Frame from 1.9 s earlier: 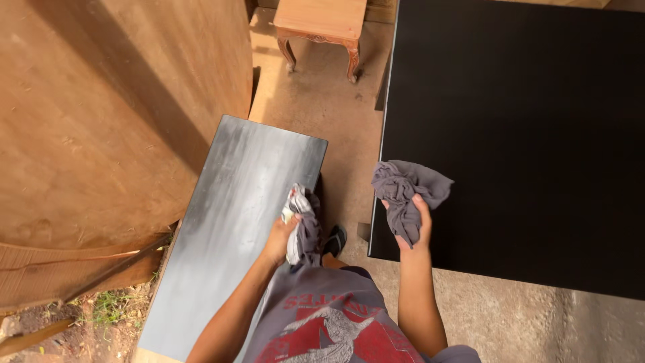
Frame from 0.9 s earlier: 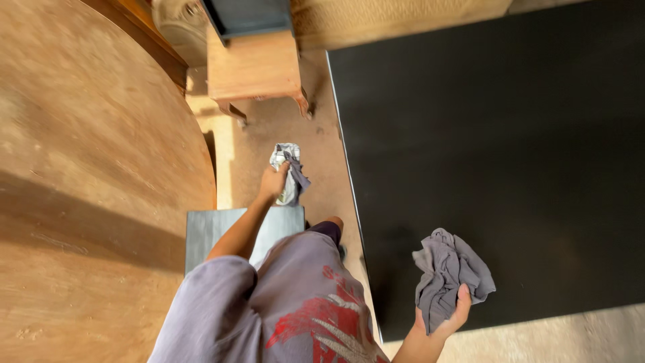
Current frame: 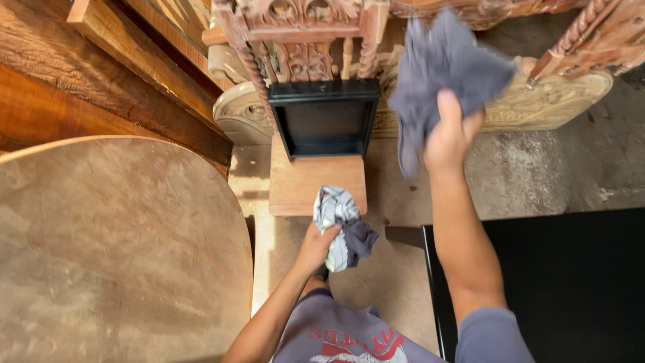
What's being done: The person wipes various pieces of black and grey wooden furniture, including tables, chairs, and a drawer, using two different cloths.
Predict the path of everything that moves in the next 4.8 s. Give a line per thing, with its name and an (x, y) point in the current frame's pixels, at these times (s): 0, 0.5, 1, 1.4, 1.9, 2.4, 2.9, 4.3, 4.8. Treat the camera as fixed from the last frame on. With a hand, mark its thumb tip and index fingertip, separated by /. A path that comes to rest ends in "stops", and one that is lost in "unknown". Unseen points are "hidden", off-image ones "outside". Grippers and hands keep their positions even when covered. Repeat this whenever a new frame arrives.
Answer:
plain grey-purple cloth: (443, 79) outside (350, 1) hidden hidden hidden hidden hidden hidden
white patterned and dark grey cloth: (342, 227) (292, 227) (406, 224) outside outside outside outside outside outside
left hand: (338, 228)/(339, 210) (286, 220)/(290, 215) (399, 213)/(407, 200) outside outside outside outside outside outside
right hand: (446, 97)/(457, 73) (341, 33)/outside (413, 233)/(425, 210) outside outside outside outside outside outside

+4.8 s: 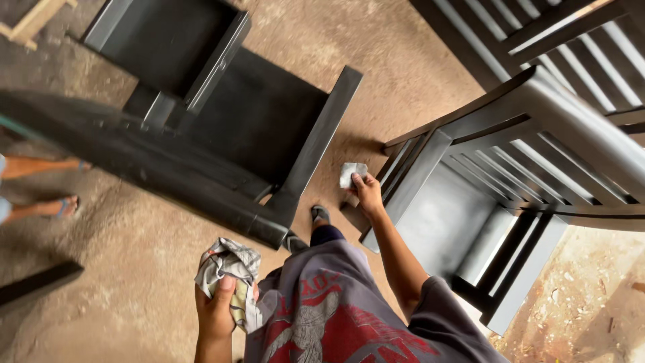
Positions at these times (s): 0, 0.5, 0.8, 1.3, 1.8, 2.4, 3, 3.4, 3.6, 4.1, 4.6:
white patterned and dark grey cloth: (231, 279) (265, 236) (255, 215) (337, 71) outside outside outside outside outside outside outside
small grey sandpaper piece: (353, 175) (360, 150) (351, 144) hidden hidden outside outside outside outside outside outside
left hand: (231, 275)/(231, 251) (264, 228)/(274, 211) (252, 206)/(263, 200) (337, 56)/(326, 54) outside outside outside outside outside outside outside
right hand: (355, 174)/(351, 171) (364, 151)/(357, 144) (356, 140)/(347, 136) (342, 39)/(332, 42) outside outside outside outside outside outside outside

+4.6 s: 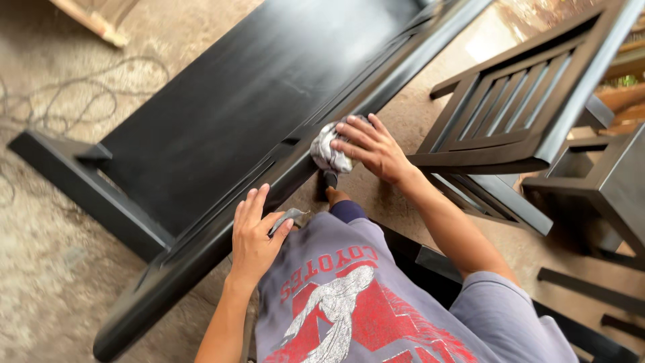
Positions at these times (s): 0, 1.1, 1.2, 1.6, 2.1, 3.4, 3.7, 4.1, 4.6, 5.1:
white patterned and dark grey cloth: (336, 147) outside outside outside (444, 127) (628, 1) (594, 65) (515, 172) (557, 240) (608, 201)
small grey sandpaper piece: (287, 219) (452, 58) (452, 57) (451, 51) (425, 88) (575, 57) (630, 64) (554, 159) (551, 167) (601, 170)
left hand: (290, 222)/(284, 212) (453, 60)/(447, 54) (454, 59)/(445, 54) (453, 53)/(441, 50) (430, 86)/(420, 86) (586, 48)/(561, 75) (624, 68)/(632, 66) (551, 153)/(546, 145) (550, 163)/(547, 159) (591, 174)/(604, 173)
right hand: (354, 154)/(333, 147) outside outside outside (452, 124)/(447, 120) (617, 10)/(638, 6) (581, 78)/(595, 75) (511, 182)/(519, 173) (551, 243)/(558, 242) (633, 217)/(615, 196)

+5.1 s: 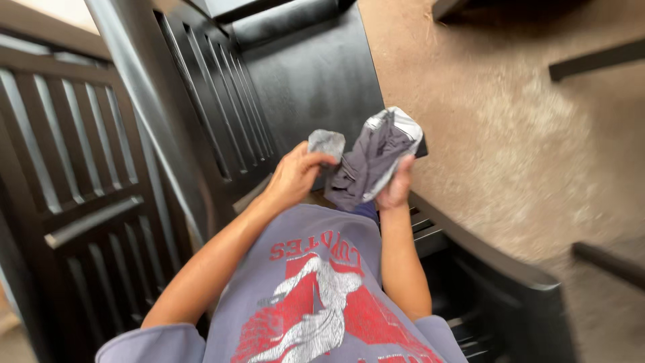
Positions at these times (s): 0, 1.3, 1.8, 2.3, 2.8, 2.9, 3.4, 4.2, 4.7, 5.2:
white patterned and dark grey cloth: (377, 156) (445, 29) (369, 42) (303, 111) (300, 138) (296, 134) (295, 126) (354, 90) (283, 36) (310, 93)
small grey sandpaper piece: (326, 145) (414, 62) (319, 142) (313, 145) (315, 141) (317, 139) (317, 139) (316, 146) stops
left hand: (317, 165)/(331, 145) (436, 53)/(422, 57) (339, 135)/(323, 136) (329, 136)/(316, 140) (329, 134)/(315, 138) (332, 134)/(317, 137) (333, 134)/(317, 136) (332, 143)/(317, 141) (332, 145)/(316, 143) (333, 145)/(314, 147)
right hand: (413, 158)/(391, 128) outside/(427, 15) (365, 35)/(355, 41) (319, 113)/(303, 112) (314, 137)/(301, 143) (315, 155)/(302, 159) (304, 134)/(296, 143) (355, 78)/(343, 94) (291, 29)/(274, 31) (313, 81)/(302, 94)

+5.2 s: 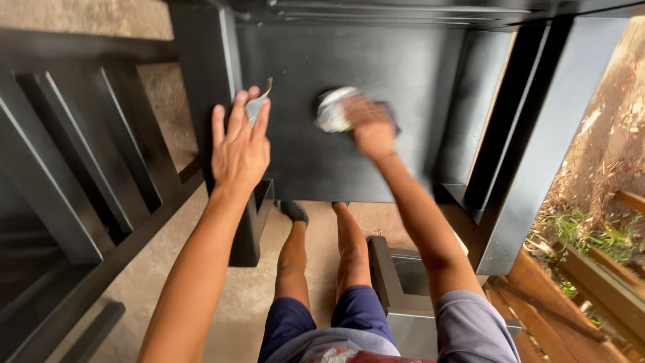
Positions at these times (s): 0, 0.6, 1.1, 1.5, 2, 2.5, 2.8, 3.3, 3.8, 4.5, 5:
white patterned and dark grey cloth: (349, 111) (332, 186) (340, 220) (359, 195) (384, 176) (385, 170) (374, 176) (363, 197) (386, 174) (316, 85) (310, 118)
small grey sandpaper piece: (257, 104) (247, 124) (293, 214) (312, 185) (343, 166) (351, 174) (329, 176) (326, 180) (326, 197) (234, 166) (232, 169)
left hand: (260, 136)/(264, 103) (267, 150)/(251, 127) (320, 238)/(304, 215) (330, 207)/(328, 193) (367, 181)/(362, 167) (385, 198)/(372, 192) (349, 200)/(345, 193) (346, 198)/(340, 186) (344, 214)/(325, 197) (260, 178)/(234, 158) (259, 181)/(236, 160)
right hand: (363, 121)/(353, 99) (335, 187)/(330, 176) (347, 230)/(348, 206) (372, 204)/(365, 186) (399, 203)/(389, 185) (391, 188)/(391, 159) (396, 194)/(383, 162) (386, 227)/(365, 194) (385, 200)/(387, 168) (302, 112)/(295, 89) (295, 131)/(284, 117)

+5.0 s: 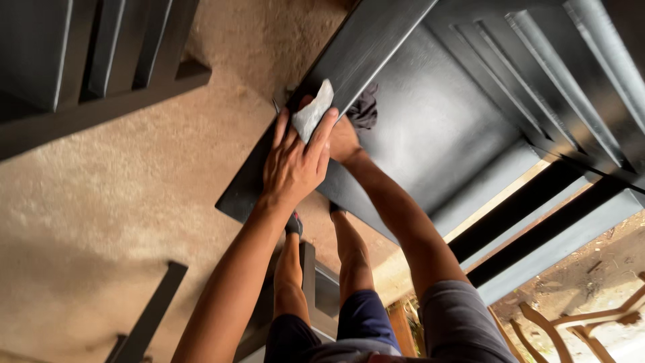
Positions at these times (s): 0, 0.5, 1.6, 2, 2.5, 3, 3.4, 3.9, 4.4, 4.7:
white patterned and dark grey cloth: (363, 106) (451, 72) (259, 187) (273, 267) (321, 280) (314, 287) (378, 289) (484, 359) (541, 253) (533, 258)
small grey sandpaper piece: (312, 111) (307, 106) (251, 155) (224, 155) (233, 171) (234, 166) (244, 168) (239, 164) (282, 186) (500, 250)
left hand: (324, 139)/(332, 107) (324, 137)/(330, 106) (271, 182)/(275, 154) (247, 173)/(250, 158) (244, 188)/(252, 182) (247, 184)/(257, 174) (252, 184)/(266, 178) (252, 185)/(265, 170) (297, 217)/(308, 190) (482, 270)/(513, 263)
right hand: (340, 107)/(339, 87) (445, 99)/(447, 80) (254, 206)/(266, 192) (289, 276)/(283, 262) (327, 290)/(329, 275) (324, 297)/(333, 283) (379, 308)/(393, 300) (442, 352)/(471, 359) (511, 258)/(534, 255) (537, 266)/(528, 251)

